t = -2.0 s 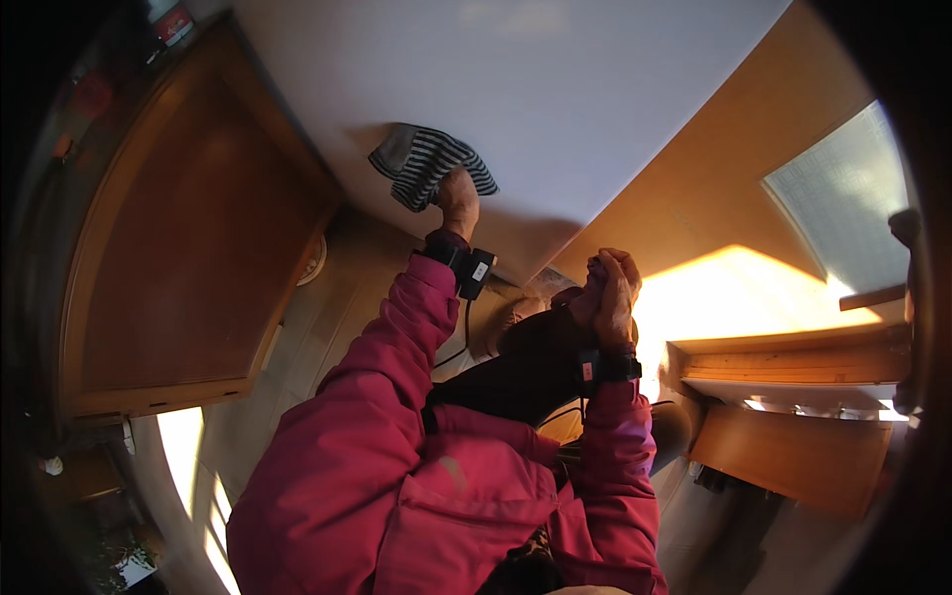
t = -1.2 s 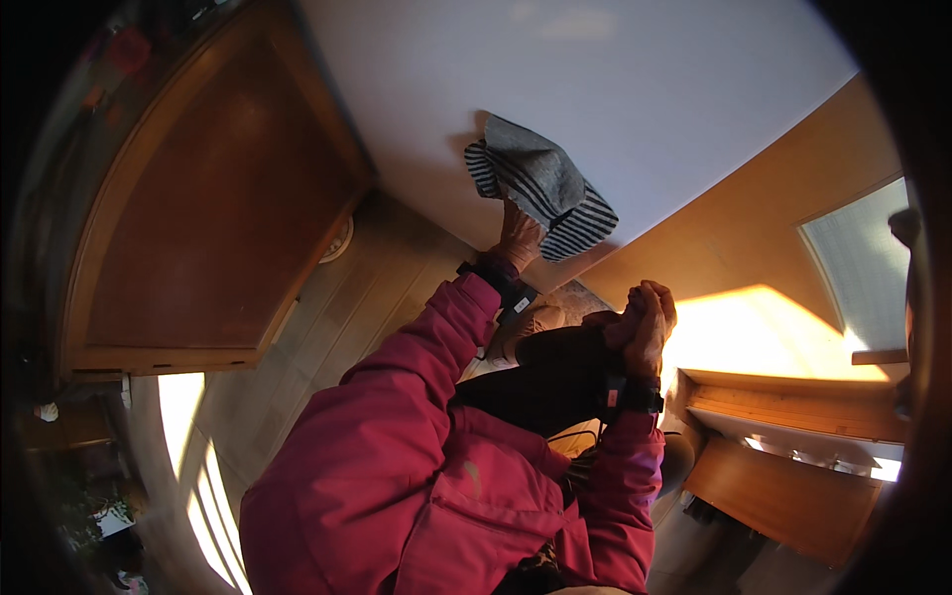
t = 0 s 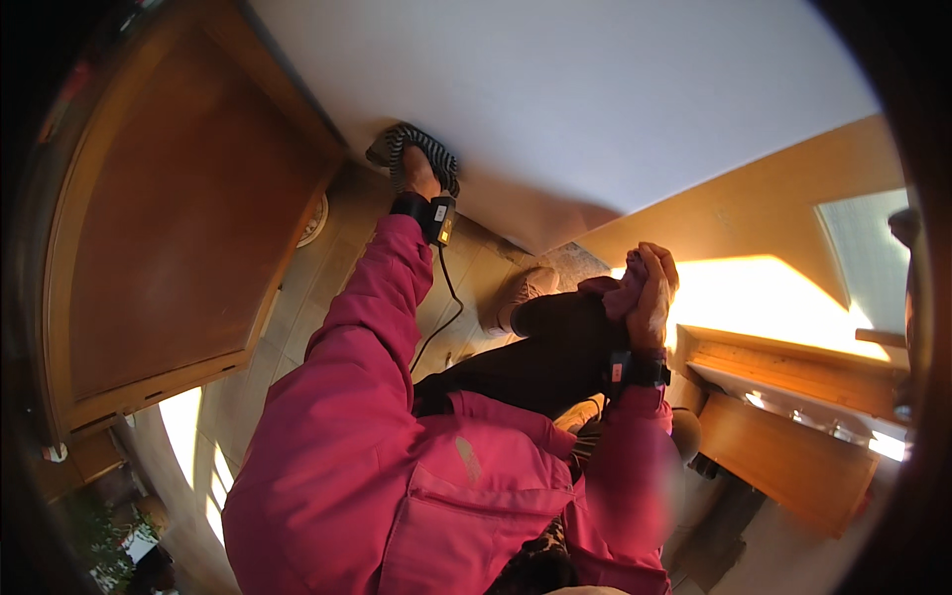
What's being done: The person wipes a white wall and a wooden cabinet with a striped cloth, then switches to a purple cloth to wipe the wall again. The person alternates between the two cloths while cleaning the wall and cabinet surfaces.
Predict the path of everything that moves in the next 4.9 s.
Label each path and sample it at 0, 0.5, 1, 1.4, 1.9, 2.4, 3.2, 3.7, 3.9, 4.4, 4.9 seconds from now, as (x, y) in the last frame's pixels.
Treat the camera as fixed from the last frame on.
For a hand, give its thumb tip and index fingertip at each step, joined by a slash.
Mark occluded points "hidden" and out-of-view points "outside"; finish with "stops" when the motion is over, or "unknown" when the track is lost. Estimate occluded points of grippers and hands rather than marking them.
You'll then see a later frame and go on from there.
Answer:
gray striped cloth: (415, 149) (525, 207) (473, 192) (383, 159) (468, 217) (550, 264) (626, 137) (477, 6) (530, 4) outside hidden
purple cloth: (622, 289) (612, 292) (603, 295) (603, 293) (603, 292) (612, 293) (608, 287) (603, 282) stops
left hand: (404, 135)/(421, 125) (511, 184)/(515, 190) (477, 167)/(487, 165) (403, 174)/(387, 157) (466, 226)/(462, 208) (542, 261)/(547, 240) (561, 75)/(607, 67) (508, 39)/outside (579, 69)/(569, 7) (721, 83)/(756, 17) unknown
right hand: (645, 247)/(641, 247) (635, 253)/(631, 252) (625, 257)/(618, 258) (618, 253)/(616, 256) (617, 246)/(614, 249) (631, 253)/(628, 253) (637, 252)/(632, 250) (632, 247)/(627, 244) (630, 245)/(626, 243) (629, 241)/(626, 240) (634, 237)/(631, 235)

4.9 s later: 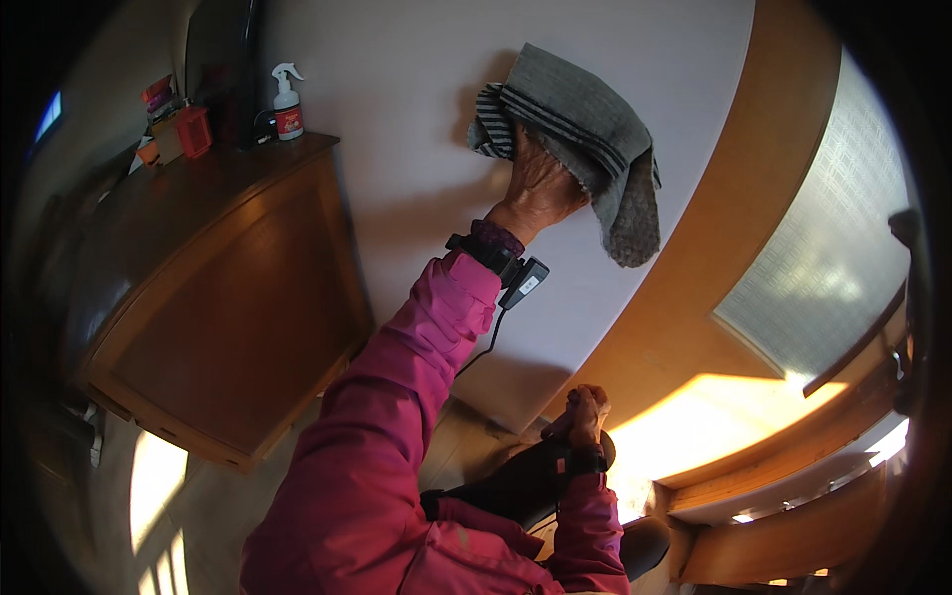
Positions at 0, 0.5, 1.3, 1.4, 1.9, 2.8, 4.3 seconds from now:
gray striped cloth: (573, 137) (421, 129) (550, 289) (552, 294) (428, 195) (405, 305) (406, 256)
purple cloth: (562, 421) (553, 403) (560, 410) (562, 413) (566, 413) (566, 413) (580, 423)
left hand: (609, 181)/(612, 130) (442, 151)/(430, 136) (574, 326)/(575, 287) (577, 324)/(578, 283) (456, 226)/(443, 193) (400, 299)/(407, 303) (429, 251)/(426, 250)
right hand: (581, 384)/(579, 384) (567, 370)/(566, 371) (576, 375)/(573, 376) (578, 377)/(575, 378) (579, 379)/(577, 379) (580, 381)/(577, 381) (597, 391)/(595, 392)

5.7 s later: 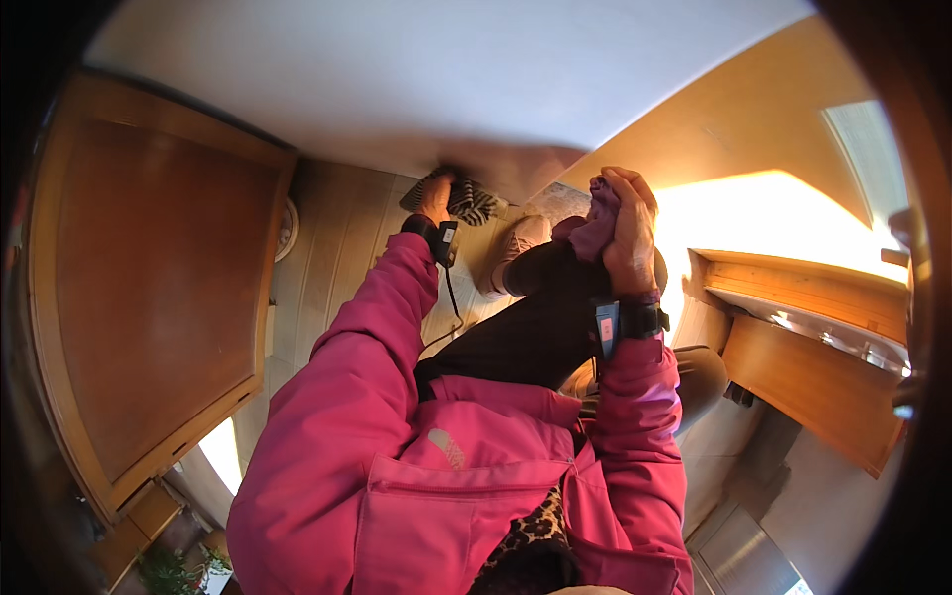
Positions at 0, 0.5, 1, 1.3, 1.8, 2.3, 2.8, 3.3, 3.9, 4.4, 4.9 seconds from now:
gray striped cloth: (458, 198) (505, 190) (462, 97) (509, 102) hidden hidden hidden hidden hidden hidden hidden
purple cloth: (593, 222) (595, 221) (600, 218) (601, 220) (594, 218) (591, 216) (599, 222) (605, 230) (604, 225) (620, 231) (633, 226)
left hand: (449, 180)/(451, 172) (488, 158)/(507, 158) (425, 166)/(438, 112) (443, 120)/(450, 58) unknown
right hand: (610, 172)/(606, 170) (619, 173)/(615, 176) (627, 176)/(627, 180) (629, 176)/(627, 180) (621, 171)/(619, 174) (616, 170)/(617, 174) (624, 177)/(624, 181) (632, 184)/(631, 188) (629, 179)/(629, 184) (641, 183)/(635, 185) (650, 179)/(647, 180)

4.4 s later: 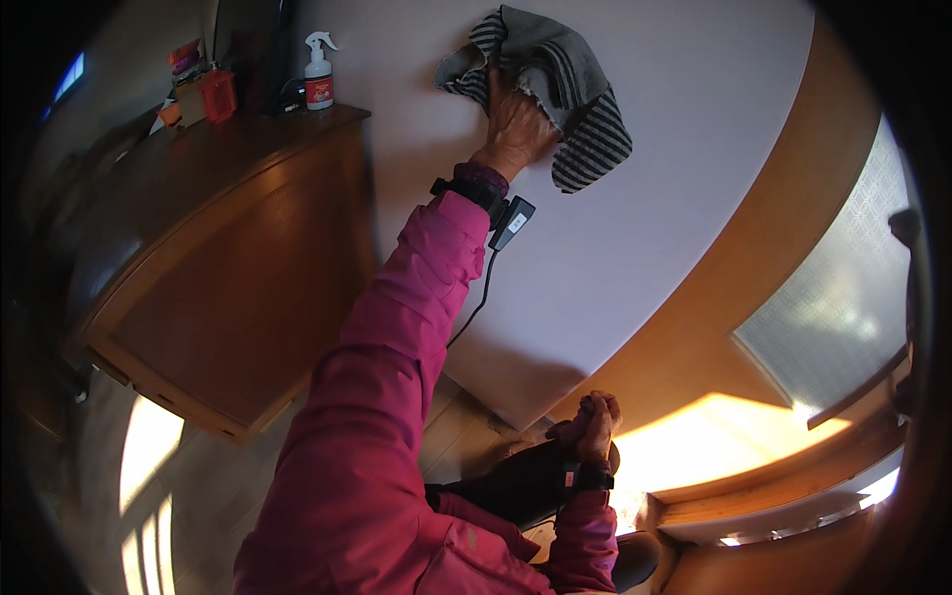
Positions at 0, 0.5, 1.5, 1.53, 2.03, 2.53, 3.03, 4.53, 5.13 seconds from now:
gray striped cloth: (543, 86) (465, 102) (539, 234) (543, 230) (553, 206) (546, 219) (539, 220) (532, 219) (541, 221)
purple cloth: (574, 424) (585, 425) (568, 414) (569, 415) (574, 415) (576, 417) (577, 417) (666, 412) (680, 424)
left hand: (580, 108)/(573, 63) (485, 124)/(481, 90) (557, 269)/(559, 238) (564, 267)/(567, 236) (570, 245)/(569, 216) (560, 254)/(558, 226) (553, 252)/(549, 226) (536, 259)/(530, 241) (547, 261)/(541, 226)
right hand: (596, 393)/(593, 395) (605, 394)/(603, 395) (588, 385)/(585, 388) (589, 385)/(586, 389) (594, 388)/(593, 390) (596, 388)/(595, 393) (597, 389)/(596, 392) (713, 424)/(707, 399) (702, 423)/(697, 410)

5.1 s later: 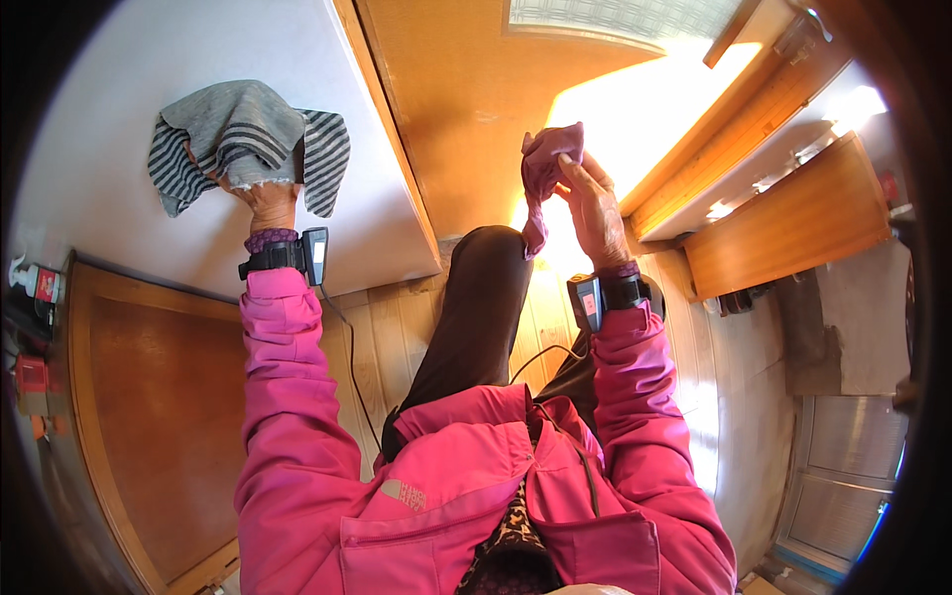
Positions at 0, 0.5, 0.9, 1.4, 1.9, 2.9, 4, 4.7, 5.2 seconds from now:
gray striped cloth: (247, 140) (301, 196) (416, 236) (430, 245) (420, 234) (357, 232) (482, 248) (483, 263) (504, 226)
purple cloth: (544, 176) (581, 192) (549, 189) (501, 218) (491, 226) (564, 204) (609, 227) (664, 211) (571, 264)
left hand: (288, 159)/(250, 144) (295, 208)/(301, 180) (387, 205)/(412, 194) (426, 218)/(449, 204) (406, 198)/(428, 182) (369, 248)/(355, 215) (433, 265)/(432, 231) (414, 229)/(439, 225) (515, 216)/(531, 186)
right hand: (567, 158)/(551, 147) (579, 149)/(574, 152) (573, 154)/(554, 141) (523, 186)/(510, 168) (538, 225)/(534, 207) (532, 198)/(538, 165) (583, 232)/(590, 212) (638, 202)/(638, 202) (516, 277)/(525, 222)

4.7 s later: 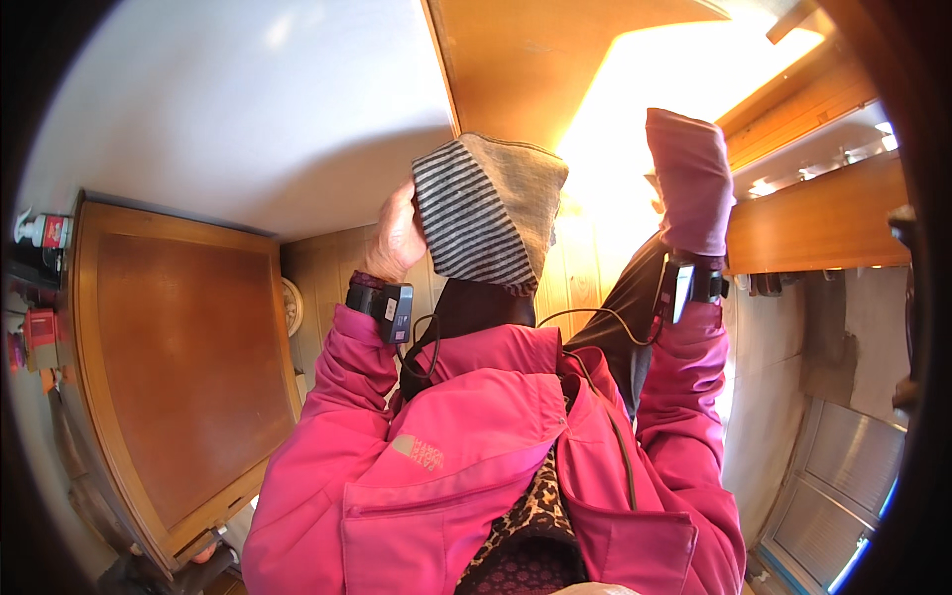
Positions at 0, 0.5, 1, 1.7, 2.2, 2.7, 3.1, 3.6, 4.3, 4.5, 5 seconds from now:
gray striped cloth: (489, 211) (511, 175) (622, 157) (531, 174) (355, 226) (203, 347) (255, 325) (181, 287) (164, 593) (125, 530) (68, 393)
purple cloth: (690, 178) (584, 223) (669, 230) (638, 121) (554, 128) (443, 141) (452, 136) (407, 139) (396, 140) (386, 152) (369, 188)
left hand: (416, 172)/(444, 168) (524, 165)/(545, 133) (570, 111)/(580, 107) (542, 208)/(540, 189) (406, 212)/(394, 191) (240, 337)/(227, 334) (256, 307)/(232, 310) (214, 304)/(179, 306) (155, 577)/(150, 569) (107, 510)/(116, 515) (53, 381)/(56, 384)
right hand: (663, 164)/(663, 164) (522, 231)/(536, 172) (644, 137)/(602, 128) (645, 79)/(636, 75) (513, 112)/(500, 96) (383, 141)/(381, 97) (398, 130)/(409, 111) (365, 121)/(371, 119) (359, 135)/(359, 142) (368, 153)/(371, 162) (337, 196)/(348, 197)

